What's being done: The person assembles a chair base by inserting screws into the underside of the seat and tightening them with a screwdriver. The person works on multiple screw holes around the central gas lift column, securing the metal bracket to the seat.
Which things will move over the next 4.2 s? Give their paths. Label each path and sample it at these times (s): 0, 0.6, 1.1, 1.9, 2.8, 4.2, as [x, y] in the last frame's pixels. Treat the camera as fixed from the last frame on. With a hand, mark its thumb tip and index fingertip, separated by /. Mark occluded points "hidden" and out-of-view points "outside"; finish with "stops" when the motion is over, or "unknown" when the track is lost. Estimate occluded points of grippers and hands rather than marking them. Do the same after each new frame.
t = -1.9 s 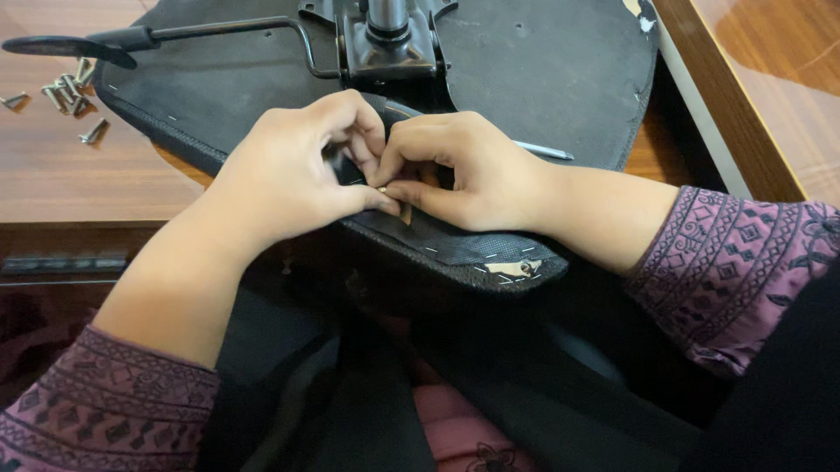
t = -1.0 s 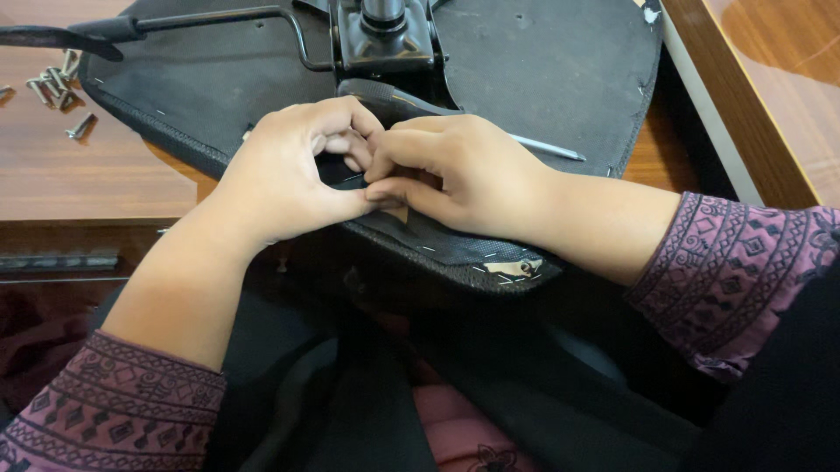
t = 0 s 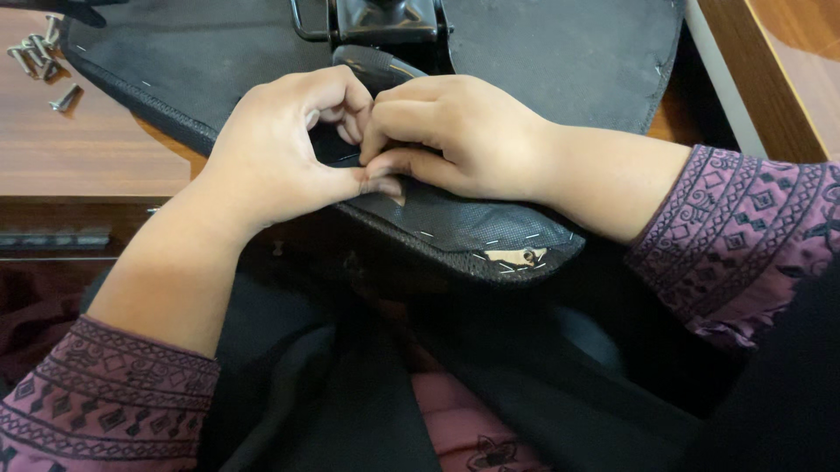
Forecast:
left hand: [392, 182]/[363, 132] [394, 182]/[382, 137] [384, 192]/[399, 129] [380, 191]/[406, 124] [384, 191]/[404, 132] [378, 170]/[367, 122]
right hand: [378, 179]/[375, 158] [423, 52]/[422, 48] [417, 68]/[417, 63] stops

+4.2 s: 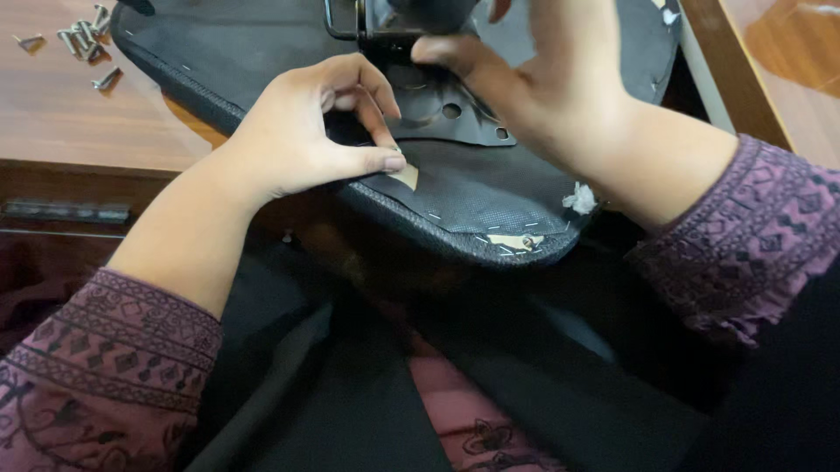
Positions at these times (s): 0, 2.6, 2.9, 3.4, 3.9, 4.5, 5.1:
black-handled screwdriver: hidden hidden [399, 8] [385, 2] outside outside outside
left hand: [394, 160]/[387, 116] [394, 153]/[395, 134] [396, 155]/[389, 141] [401, 158]/[381, 146] [403, 148]/[379, 137] [400, 146]/[374, 138] [404, 152]/[380, 143]

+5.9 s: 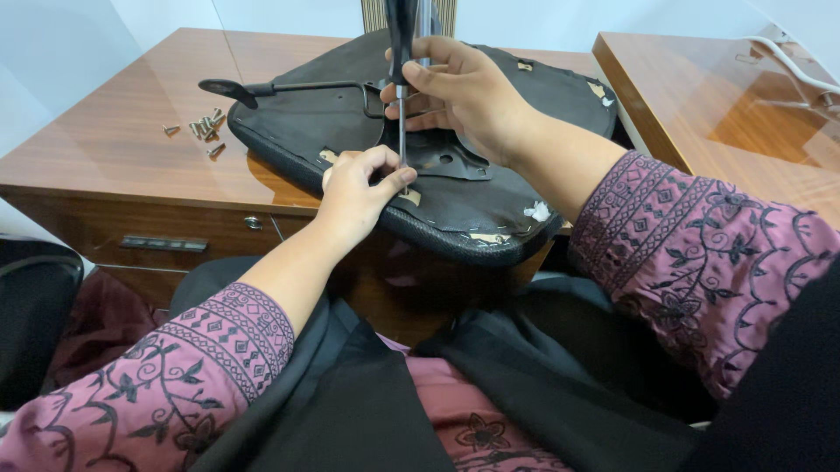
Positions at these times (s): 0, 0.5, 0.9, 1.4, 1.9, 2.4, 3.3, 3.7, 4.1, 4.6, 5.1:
black-handled screwdriver: [400, 79] [400, 71] [415, 61] [465, 74] [474, 70] stops
silver screw: [404, 185] [406, 186] [420, 178] hidden hidden hidden [404, 183] [410, 185] hidden hidden hidden
left hand: [413, 174]/[398, 174] [409, 172]/[411, 173] [420, 187]/[414, 177] [416, 186]/[412, 161] [414, 184]/[408, 166] [410, 189]/[407, 184] [411, 195]/[397, 172] [405, 187]/[402, 179] [405, 189]/[396, 173] [410, 189]/[393, 169] [414, 185]/[402, 179]
right hand: [409, 64]/[392, 56] [394, 73]/[388, 66] [411, 60]/[399, 51] [458, 75]/[450, 73] [469, 69]/[462, 72] stops

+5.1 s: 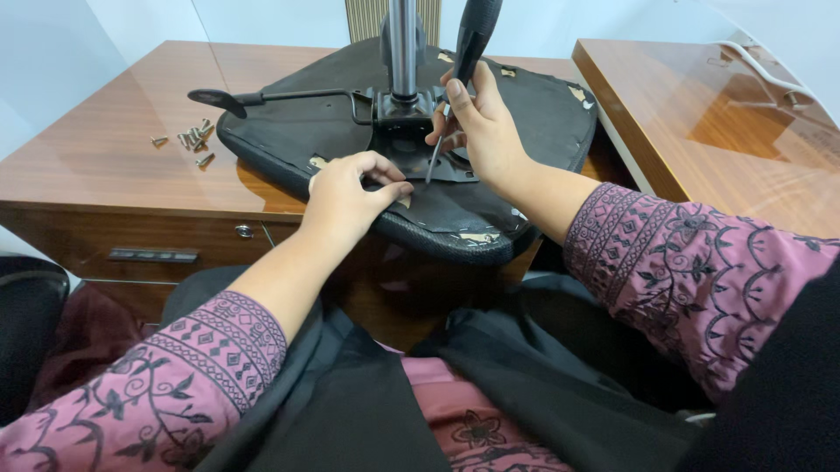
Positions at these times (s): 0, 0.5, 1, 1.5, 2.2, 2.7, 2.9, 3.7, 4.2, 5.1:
black-handled screwdriver: [461, 79] [460, 78] [451, 83] [381, 139] [388, 145] [397, 149] [395, 149] [404, 150] [402, 153] [419, 151]
left hand: [408, 189]/[396, 184] [407, 187]/[391, 187] [403, 183]/[393, 182] [341, 91]/[271, 47] [384, 159]/[390, 142] [385, 161]/[391, 140] [380, 165]/[389, 140] [385, 171]/[391, 145] stops
right hand: [455, 79]/[448, 83] [455, 78]/[448, 82] [448, 91]/[433, 100] [412, 156]/[409, 165] [402, 169]/[401, 161] [394, 195]/[392, 186] [389, 196]/[398, 190] [395, 195]/[400, 185] stops

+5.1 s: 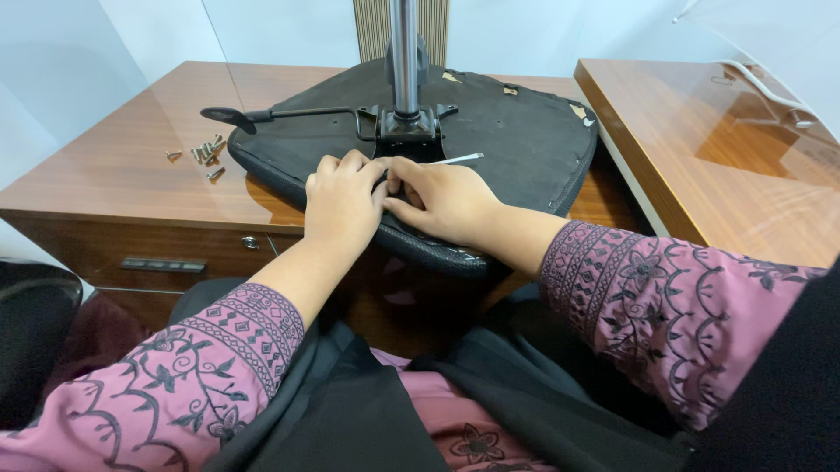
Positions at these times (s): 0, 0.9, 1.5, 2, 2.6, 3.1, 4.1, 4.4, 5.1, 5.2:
black-handled screwdriver: [423, 164] [422, 165] [409, 167] [406, 167] [422, 163] [405, 165] [410, 163] [423, 161] [412, 161] [412, 162]

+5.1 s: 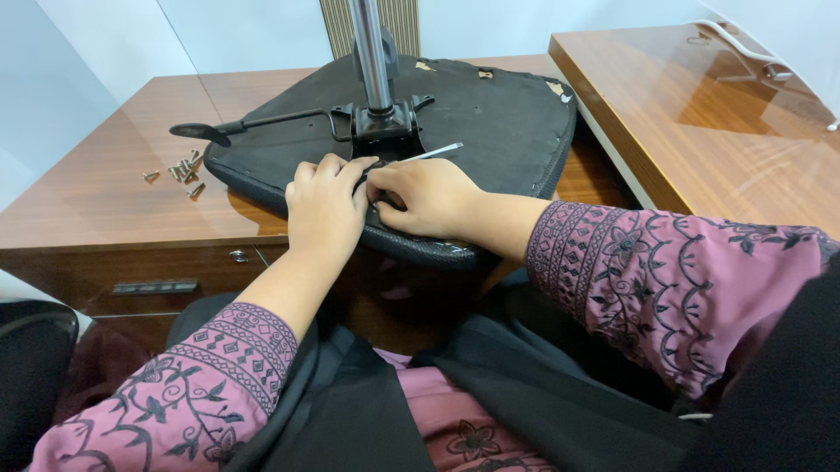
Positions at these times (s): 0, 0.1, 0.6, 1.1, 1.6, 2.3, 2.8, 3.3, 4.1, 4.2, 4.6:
black-handled screwdriver: [391, 163] [392, 163] [391, 164] [392, 165] [393, 165] [401, 163] [400, 164] [398, 166] [400, 170] [396, 171] [409, 167]

